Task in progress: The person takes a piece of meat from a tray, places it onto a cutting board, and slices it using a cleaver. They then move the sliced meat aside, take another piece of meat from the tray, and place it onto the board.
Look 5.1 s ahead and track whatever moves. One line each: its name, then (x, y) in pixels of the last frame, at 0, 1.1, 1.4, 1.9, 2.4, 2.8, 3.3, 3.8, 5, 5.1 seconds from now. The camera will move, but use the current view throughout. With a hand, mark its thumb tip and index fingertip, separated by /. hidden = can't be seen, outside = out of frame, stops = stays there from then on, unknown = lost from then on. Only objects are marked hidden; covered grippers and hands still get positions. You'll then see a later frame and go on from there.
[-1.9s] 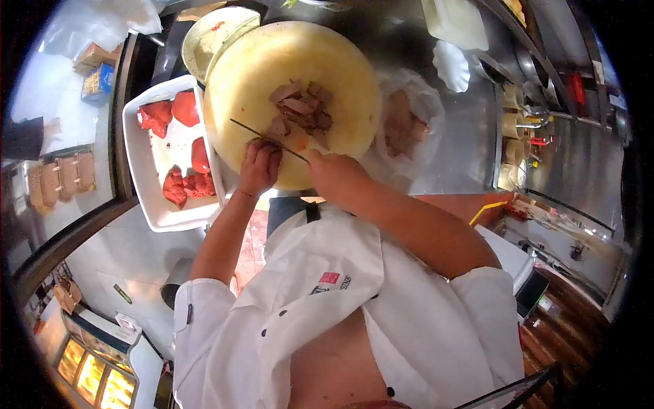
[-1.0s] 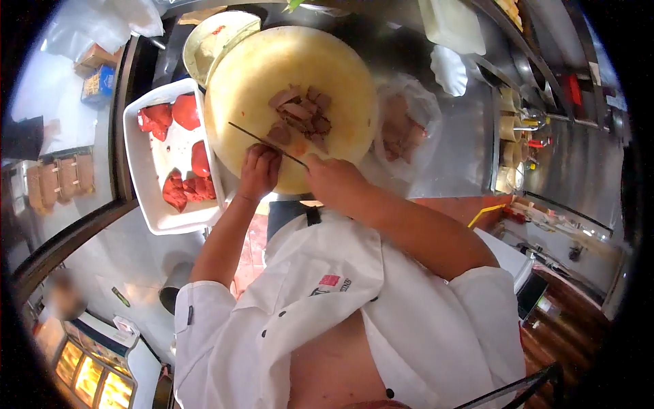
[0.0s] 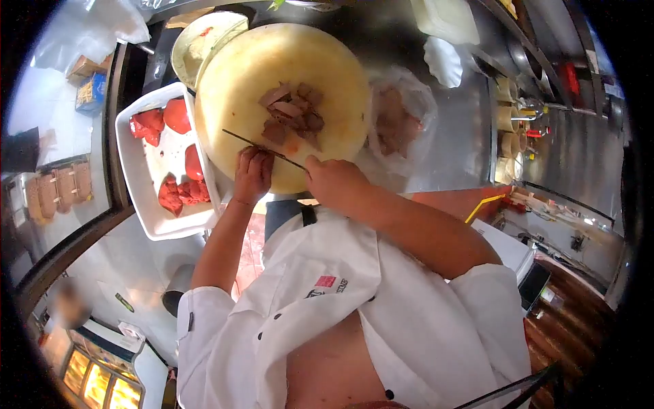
dark steel cleaver: (264, 148) (264, 151) (258, 146) (269, 138) (266, 154) (256, 146) (264, 139) (261, 155) (281, 130) (291, 121)
left hand: (268, 159)/(267, 155) (268, 164)/(265, 153) (266, 162)/(264, 152) (265, 160)/(265, 157) (266, 161)/(264, 157) (265, 160)/(264, 156) (262, 163)/(263, 158) (262, 163)/(264, 160) (269, 161)/(268, 144) (270, 159)/(269, 141)
right hand: (309, 175)/(317, 172) (310, 179)/(319, 176) (298, 174)/(308, 172) (309, 163)/(314, 156) (311, 184)/(321, 180) (295, 173)/(303, 169) (304, 164)/(313, 161) (307, 182)/(317, 179) (316, 154)/(325, 150) (324, 151)/(334, 148)

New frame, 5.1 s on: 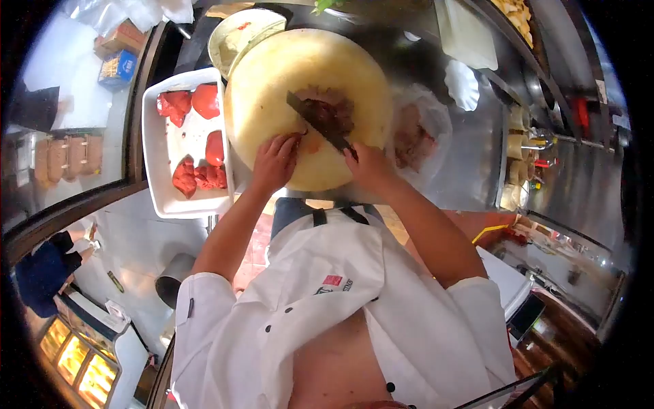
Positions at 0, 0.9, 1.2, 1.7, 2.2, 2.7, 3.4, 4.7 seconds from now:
dark steel cleaver: (318, 121) (305, 143) (297, 133) (301, 137) (299, 136) (306, 140) (295, 132) (299, 141)
left hand: (293, 154)/(294, 137) (296, 158)/(300, 147) (296, 156)/(300, 145) (299, 156)/(301, 150) (299, 158)/(301, 152) stops
right hand: (345, 152)/(355, 152) (336, 178)/(345, 177) (327, 166)/(334, 166) (332, 173)/(339, 174) (325, 171)/(333, 172) (339, 178)/(347, 177) (323, 164)/(330, 165) (327, 171)/(337, 173)

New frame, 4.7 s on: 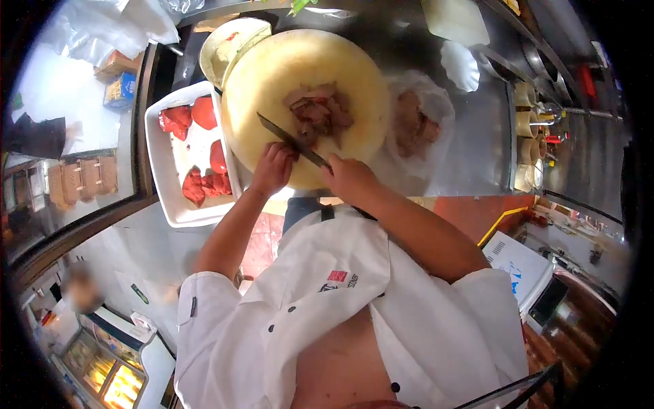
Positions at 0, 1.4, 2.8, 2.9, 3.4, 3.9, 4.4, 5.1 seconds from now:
dark steel cleaver: (292, 141) (286, 143) (296, 151) (296, 151) (279, 140) (295, 152) (291, 149) (271, 137)
right hand: (323, 168)/(334, 169) (317, 173)/(326, 171) (329, 183)/(339, 181) (330, 183)/(339, 181) (310, 171)/(318, 169) (329, 183)/(339, 181) (323, 179)/(332, 178) (303, 166)/(312, 165)

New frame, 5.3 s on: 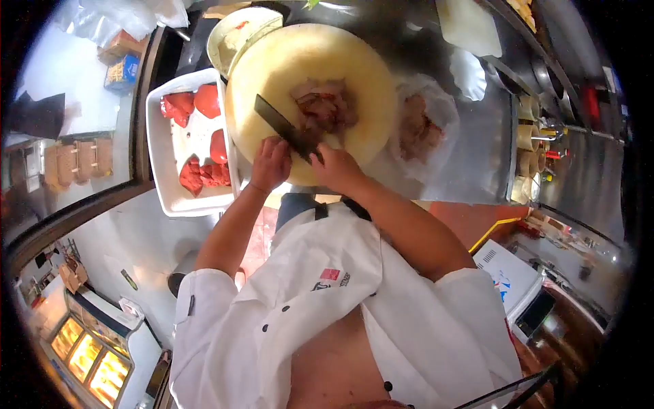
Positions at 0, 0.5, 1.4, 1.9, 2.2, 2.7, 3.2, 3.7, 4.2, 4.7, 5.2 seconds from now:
dark steel cleaver: (285, 128) (321, 125) (331, 156) (391, 134) (384, 124) (341, 105) (316, 100) (357, 113) (450, 139) (466, 148) (447, 154)
pile of meat slices: (324, 107) (326, 102) (329, 109) (330, 116) (329, 113) (328, 103) (317, 101) (356, 114) (452, 145) (423, 130) (421, 135)
left hand: (286, 152)/(286, 144) (260, 122)/(253, 119) (270, 94)/(261, 81) (325, 153)/(310, 97) (334, 142)/(320, 93) (342, 132)/(327, 97) (334, 126)/(317, 101) (372, 146)/(361, 119) (456, 164)/(450, 140) (415, 132)/(405, 114) (333, 84)/(331, 72)
right hand: (313, 157)/(322, 154) (355, 161)/(364, 149) (370, 190)/(374, 180) (401, 168)/(402, 176) (392, 155)/(390, 165) (345, 137)/(341, 143) (334, 142)/(324, 156) (371, 162)/(361, 173) (444, 182)/(437, 185) (463, 178)/(459, 179) (450, 188)/(449, 196)

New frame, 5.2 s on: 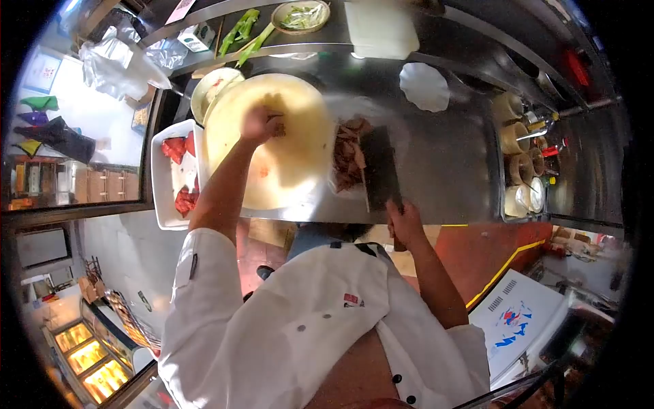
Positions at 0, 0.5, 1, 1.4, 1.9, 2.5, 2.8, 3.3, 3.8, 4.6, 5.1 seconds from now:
dark steel cleaver: (379, 167) (323, 159) (300, 142) (262, 156) (369, 164) (403, 158) (367, 150) (308, 156) (292, 160) (313, 159) (310, 161)
rounded red meat chunk: (198, 180) (198, 180) (198, 180) (198, 180) (198, 180) (198, 180) (198, 180) (200, 178) (185, 180) (259, 157) (258, 161)
left hand: (277, 123)/(275, 112) (268, 163)/(273, 147) (271, 154)/(257, 136) (258, 153)/(249, 141) (356, 154)/(356, 135) (260, 173)/(258, 168) (200, 216)/(195, 214) (192, 184)/(189, 182) (175, 180)/(182, 165) (248, 166)/(254, 157) (193, 90)/(196, 87)
right hand: (387, 202)/(390, 211) (331, 191)/(337, 200) (305, 170)/(313, 175) (272, 188)/(276, 193) (368, 200)/(369, 198) (413, 188)/(412, 195) (383, 181)/(387, 188) (320, 185)/(330, 185) (301, 187)/(308, 192) (323, 192)/(331, 192) (313, 193)/(332, 187)

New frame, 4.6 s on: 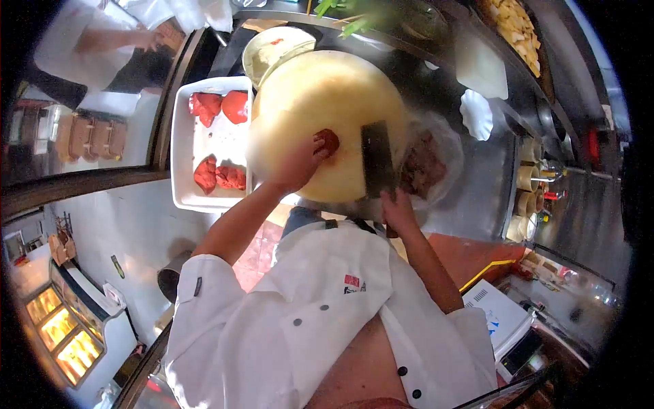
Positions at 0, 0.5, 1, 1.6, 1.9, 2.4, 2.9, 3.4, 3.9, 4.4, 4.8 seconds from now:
dark steel cleaver: (377, 157) (374, 158) (374, 159) (374, 158) (374, 158) (375, 160) (375, 162) (371, 157) (346, 133) (327, 125) (326, 126)
left hand: (324, 154)/(329, 144) (267, 43)/(266, 39) (250, 69)/(243, 64) (315, 164)/(319, 143) (308, 165)/(308, 154) (307, 150)/(305, 146) (371, 163)/(374, 154) (329, 160)/(328, 143) (325, 154)/(334, 144) (328, 156)/(336, 145) (331, 157)/(337, 144)
right hand: (383, 193)/(388, 194) (376, 193)/(388, 188) (377, 192)/(386, 192) (379, 191)/(383, 195) (377, 192)/(381, 196) (375, 192)/(384, 192) (378, 195)/(381, 195) (382, 194)/(388, 189) (369, 166)/(375, 170) (352, 154)/(359, 155) (350, 153)/(359, 157)

